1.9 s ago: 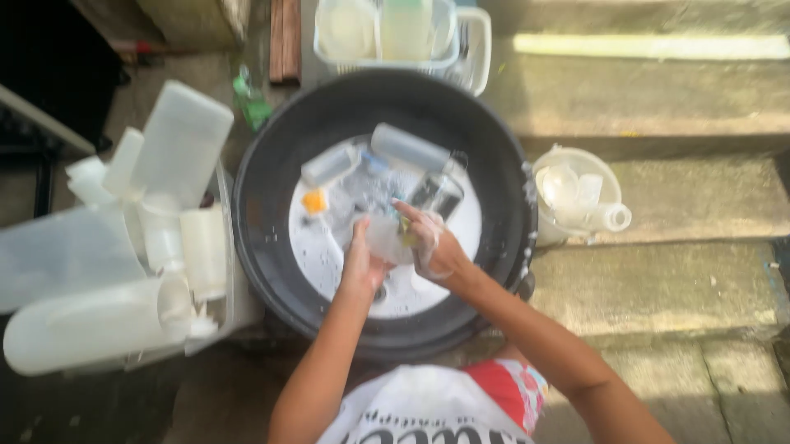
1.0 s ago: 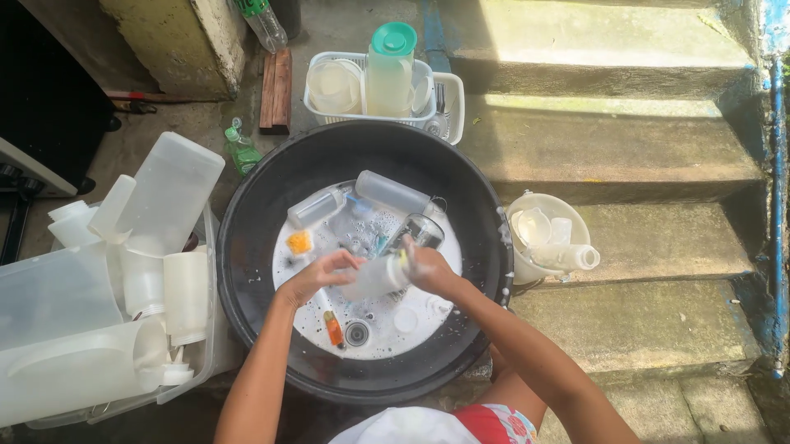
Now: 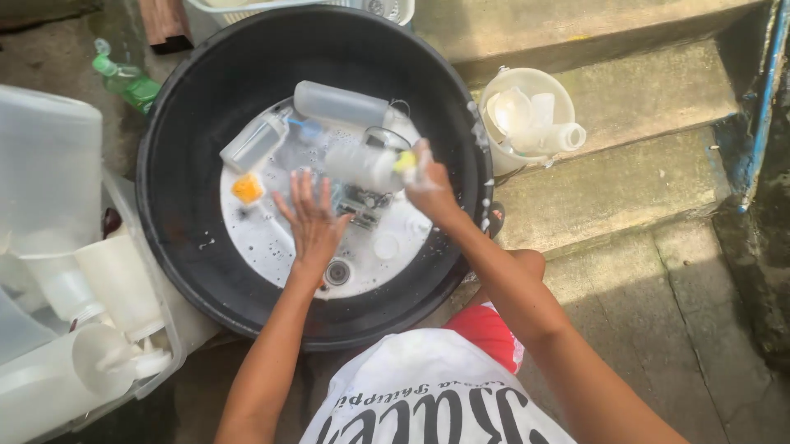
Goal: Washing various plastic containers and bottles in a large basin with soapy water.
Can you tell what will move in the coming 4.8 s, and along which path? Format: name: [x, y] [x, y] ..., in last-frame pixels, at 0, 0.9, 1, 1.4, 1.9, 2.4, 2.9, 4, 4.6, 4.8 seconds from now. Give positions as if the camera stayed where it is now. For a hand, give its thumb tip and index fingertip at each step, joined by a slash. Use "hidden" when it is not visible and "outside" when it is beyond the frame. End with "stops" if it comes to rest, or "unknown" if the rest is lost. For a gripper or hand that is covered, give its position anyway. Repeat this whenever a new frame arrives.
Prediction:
medium translucent squeeze bottle: [253, 143] [266, 137] [267, 137] [302, 167] [260, 239] [264, 241] [261, 248] [302, 247] [328, 248] [325, 258]
yellow and green sponge: [405, 162] [548, 74] [520, 86] [339, 139] [322, 151] [340, 152] [354, 172] [394, 186] [366, 188] [378, 185]
clear squeeze bottle cap: [281, 120] [285, 133] [284, 127] [287, 138] [293, 162] [311, 169] [324, 179] [372, 191] hidden hidden
left hand: [350, 213]/[322, 180] [277, 167]/[248, 127] [282, 170]/[258, 139] [336, 190]/[302, 159] [288, 221]/[309, 198] [279, 243]/[335, 217] [262, 233]/[342, 233] [307, 229]/[366, 243] [327, 230]/[364, 234] [328, 244]/[368, 240]
right hand: [407, 167]/[416, 146] [531, 71]/[550, 71] [512, 76]/[519, 67] [313, 147]/[337, 136] [300, 184]/[300, 165] [328, 189]/[306, 170] [350, 206]/[306, 171] [378, 215]/[358, 184] [352, 167]/[360, 181] [359, 171]/[361, 177]

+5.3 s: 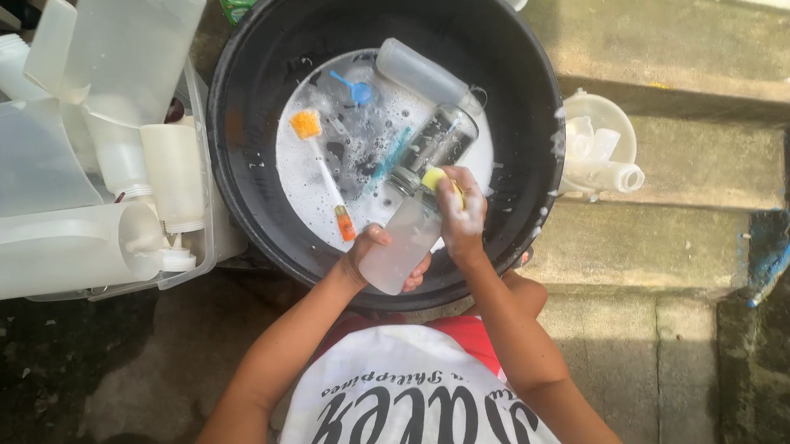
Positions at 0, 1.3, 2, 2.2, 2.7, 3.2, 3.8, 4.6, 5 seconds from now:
medium translucent squeeze bottle: [404, 243] [409, 235] [412, 198] [423, 209] [409, 201] [412, 197] [393, 187] [405, 168] [416, 171]
yellow and green sponge: [441, 185] [460, 195] [433, 171] [460, 160] hidden hidden hidden [438, 155] [442, 139]
left hand: [381, 239]/[427, 245] [405, 239]/[436, 234] [425, 231]/[396, 165] [428, 241]/[425, 181] [426, 223]/[397, 168] [427, 222]/[395, 164] [377, 161]/[394, 161] [402, 158]/[398, 142] [408, 153]/[397, 141]
right hand: [448, 180]/[441, 175] [457, 193]/[459, 176] [424, 150]/[436, 148] [440, 151]/[447, 153] [408, 150]/[419, 148] [417, 140]/[424, 140] [415, 182]/[416, 156] [428, 158]/[435, 135] [428, 144]/[445, 113]

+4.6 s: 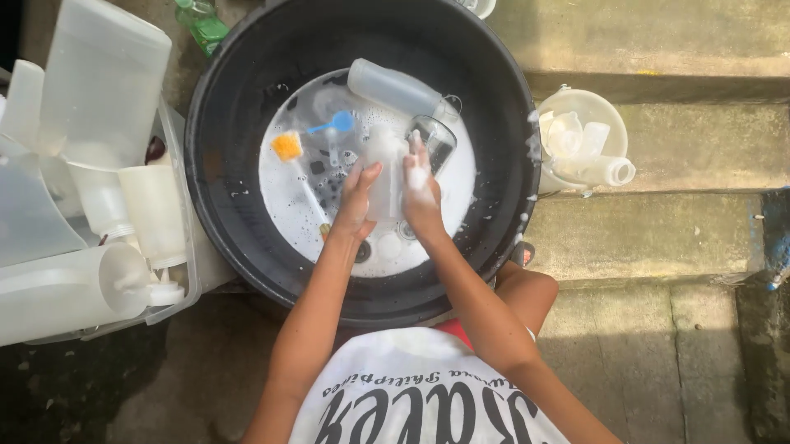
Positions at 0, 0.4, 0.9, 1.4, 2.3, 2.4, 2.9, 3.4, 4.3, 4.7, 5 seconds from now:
medium translucent squeeze bottle: [384, 179] [394, 180] [387, 138] [510, 156] [572, 134] stops
tall translucent plastic bottle: [394, 90] [394, 90] [394, 90] [394, 90] [394, 90] [394, 90] [394, 90] [354, 98] [322, 152] [297, 205] [291, 209]
yellow and green sponge: [415, 163] [415, 147] hidden hidden [545, 217] [555, 191] [450, 183] [458, 213] [383, 107] [392, 121] [426, 112]
clear bottle lid with loop: [447, 111] [447, 111] [447, 111] [447, 111] [447, 111] [447, 111] [447, 111] [447, 111] [354, 107] [349, 130] [395, 112]
left hand: [379, 169]/[377, 154] [384, 164]/[375, 153] [400, 143]/[388, 130] [533, 178]/[498, 133] [542, 141]/[548, 116] [541, 114]/[537, 98] [340, 196]/[316, 176] [360, 121]/[381, 93] [336, 196]/[305, 129] [305, 220]/[329, 179] [274, 201]/[326, 194]
right hand: [404, 167]/[411, 143] [401, 154]/[415, 122] [411, 149]/[417, 126] [521, 183]/[503, 189] [576, 195]/[551, 195] [583, 176]/[566, 173] [444, 171]/[446, 159] [454, 202]/[458, 189] [364, 124]/[349, 112] [370, 134]/[372, 119] [403, 137]/[414, 125]

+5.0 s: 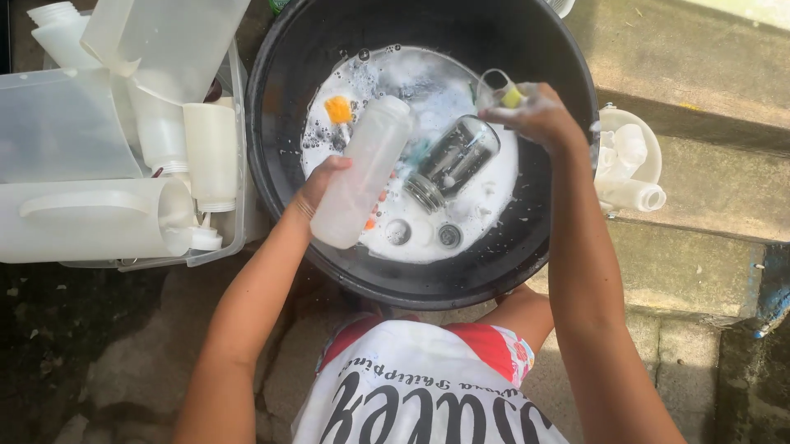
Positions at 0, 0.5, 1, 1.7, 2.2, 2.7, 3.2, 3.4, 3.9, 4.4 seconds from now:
tall translucent plastic bottle: [363, 170] [391, 129] [412, 129] [425, 152] [440, 166] [446, 176] [452, 165] [461, 180] [437, 179] [421, 172]
yellow and green sponge: [510, 97] [509, 195] [424, 162] [445, 149] [445, 166] [473, 149] [511, 126] [525, 116] [423, 195] hidden
left hand: [347, 159]/[392, 162] [381, 136]/[362, 134] [410, 150]/[419, 149] [426, 213]/[415, 158] [435, 205]/[412, 156] [415, 205]/[424, 180] [437, 215]/[425, 165] [448, 230]/[429, 177] [444, 231]/[428, 177] [413, 226]/[392, 179]
right hand: [481, 119]/[489, 108] [502, 169]/[515, 177] [422, 151]/[434, 127] [419, 156]/[411, 145] [459, 117]/[457, 105] [484, 127]/[483, 111] [505, 117]/[521, 105] [521, 95]/[523, 103] [431, 188]/[429, 181] [404, 151]/[409, 143]

